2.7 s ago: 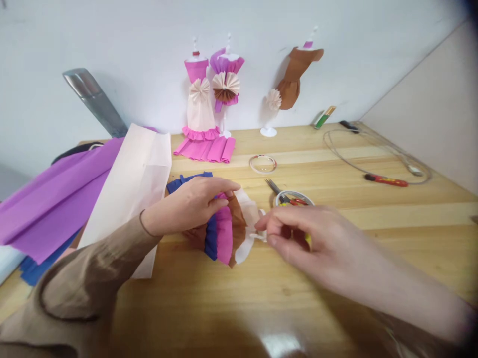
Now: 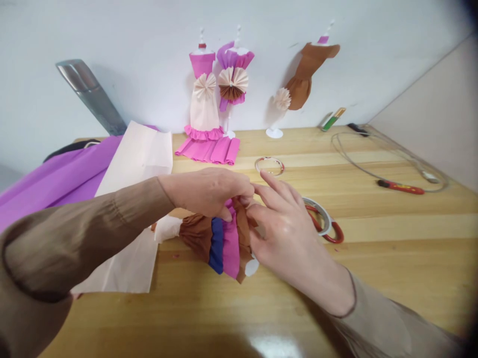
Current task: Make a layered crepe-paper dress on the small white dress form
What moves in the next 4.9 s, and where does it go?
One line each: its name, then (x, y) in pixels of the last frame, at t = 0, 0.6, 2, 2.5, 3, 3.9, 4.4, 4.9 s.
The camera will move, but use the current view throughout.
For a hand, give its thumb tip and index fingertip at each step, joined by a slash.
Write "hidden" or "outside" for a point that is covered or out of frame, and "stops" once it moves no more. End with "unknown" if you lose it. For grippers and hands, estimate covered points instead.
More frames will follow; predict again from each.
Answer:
small dress form with layered crepe-paper skirt: (218, 242) (218, 243) (222, 247) (224, 246) (225, 245) (229, 244) (227, 242) (226, 240)
left hand: (224, 211)/(243, 213) (224, 211)/(242, 218) (233, 221)/(247, 220) (239, 230)/(256, 222) (233, 220)/(239, 217) (250, 268)/(252, 196) (244, 257)/(245, 196) (248, 262)/(243, 201)
right hand: (252, 217)/(244, 222) (251, 214)/(244, 224) (240, 231)/(251, 218) (247, 221)/(250, 228) (259, 209)/(262, 200) (259, 221)/(252, 193) (256, 245)/(242, 198) (254, 246)/(239, 195)

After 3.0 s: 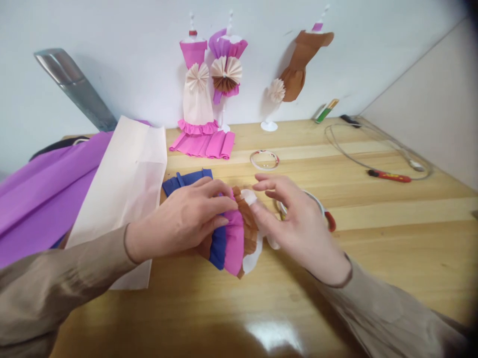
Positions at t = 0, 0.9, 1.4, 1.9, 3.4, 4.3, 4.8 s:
small dress form with layered crepe-paper skirt: (221, 239) (225, 238) (223, 236) (223, 234) (218, 237) (212, 231) (211, 226)
white tape roll: (311, 202) (311, 202) (311, 202) (311, 202) (311, 202) (302, 208) (307, 206)
left hand: (229, 214)/(234, 211) (246, 260)/(247, 189) (240, 249)/(240, 189) (244, 254)/(239, 195) (232, 263)/(241, 209) (180, 254)/(206, 195) unknown
right hand: (254, 202)/(257, 193) (254, 214)/(247, 187) (252, 237)/(238, 192) (250, 238)/(235, 189) (253, 253)/(235, 197) (300, 219)/(307, 222) (325, 218)/(308, 219)

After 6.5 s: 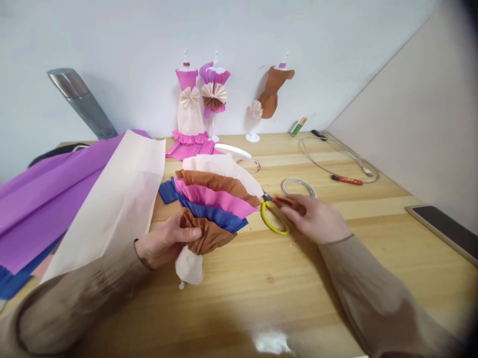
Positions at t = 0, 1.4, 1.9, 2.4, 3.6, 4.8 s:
small dress form with layered crepe-paper skirt: (208, 207) hidden hidden (210, 222) (198, 230) (207, 240)
white tape roll: (298, 189) (298, 189) (298, 189) (298, 189) (300, 190) (243, 181)
scissors with red and yellow handles: (274, 208) (327, 238) (347, 274) (353, 278) (263, 250) (263, 250)
right hand: (283, 206)/(282, 197) (310, 261)/(262, 199) (316, 298)/(273, 221) (324, 304)/(277, 221) (319, 201)/(301, 196) (256, 194)/(244, 191)

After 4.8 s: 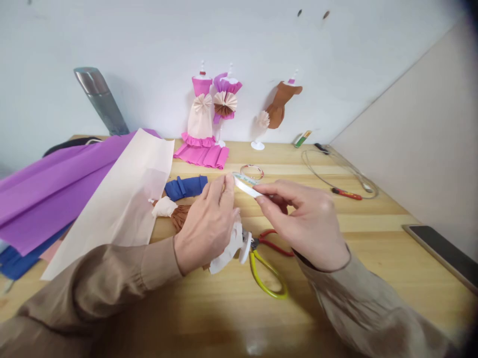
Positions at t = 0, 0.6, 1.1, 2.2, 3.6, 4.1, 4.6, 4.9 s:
white tape roll: (249, 185) (247, 186) (247, 178) (263, 183) (250, 182) (245, 186) (240, 189) (236, 183)
left hand: (236, 207)/(234, 177) (220, 180)/(224, 173) (224, 195)/(235, 171) (214, 178)/(219, 173) (240, 225)/(255, 207) (233, 196)/(227, 193) (226, 181)/(214, 184) (223, 176)/(210, 185)
right hand: (262, 197)/(251, 194) (264, 198)/(265, 195) (263, 194)/(261, 192) (279, 196)/(276, 199) (269, 197)/(266, 198) (264, 199)/(263, 201) (270, 196)/(254, 188) (271, 208)/(272, 199)

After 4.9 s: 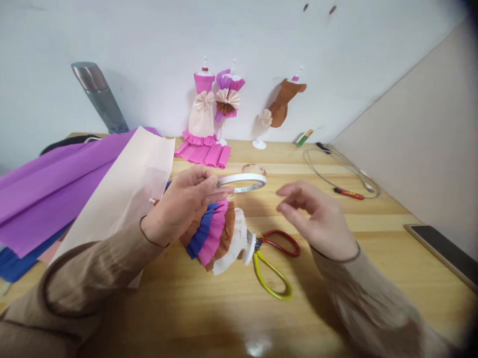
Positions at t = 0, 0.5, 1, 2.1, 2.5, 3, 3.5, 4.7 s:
white tape roll: (241, 183) (245, 178) (247, 180) (259, 184) (260, 180) (261, 181) (258, 191) (273, 209)
scissors with red and yellow handles: (269, 255) (266, 248) (303, 231) (278, 233) (276, 231) (267, 237) (264, 246) (285, 218)
left hand: (228, 176)/(215, 185) (235, 179)/(225, 188) (235, 177)/(226, 188) (251, 189)/(230, 202) (253, 195)/(232, 204) (251, 197)/(238, 213) (246, 191)/(233, 210) (244, 199)/(227, 201)
right hand: (276, 208)/(277, 200) (276, 253)/(268, 233) (301, 232)/(294, 220) (296, 225)/(257, 234) (287, 220)/(259, 232) (274, 223)/(244, 233) (261, 243)/(242, 246) (291, 218)/(280, 219)

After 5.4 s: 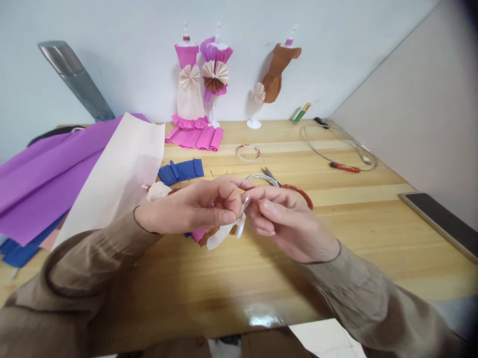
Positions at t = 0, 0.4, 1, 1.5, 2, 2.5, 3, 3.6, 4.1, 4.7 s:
small dress form with layered crepe-paper skirt: (200, 227) (200, 227) (206, 202) (200, 205) (193, 210) (198, 213) (198, 212) (199, 210) (199, 214) (196, 221)
small piece of tape: (245, 204) (268, 195) (216, 231) (204, 216) hidden hidden hidden hidden hidden hidden
left hand: (243, 218)/(223, 206) (241, 198)/(235, 180) (192, 217)/(181, 234) (193, 217)/(180, 231) (188, 223)/(177, 235) (187, 221)/(198, 223) (186, 217)/(194, 223) (188, 217)/(192, 225) (200, 215)/(204, 216) (211, 211)/(208, 223)
right hand: (259, 202)/(246, 206) (287, 198)/(292, 208) (220, 246)/(224, 261) (203, 227)/(208, 231) (195, 218)/(205, 228) (200, 224)/(210, 235) (205, 227)/(209, 234) (203, 229)/(208, 234) (203, 227)/(208, 231) (206, 228)/(202, 222)

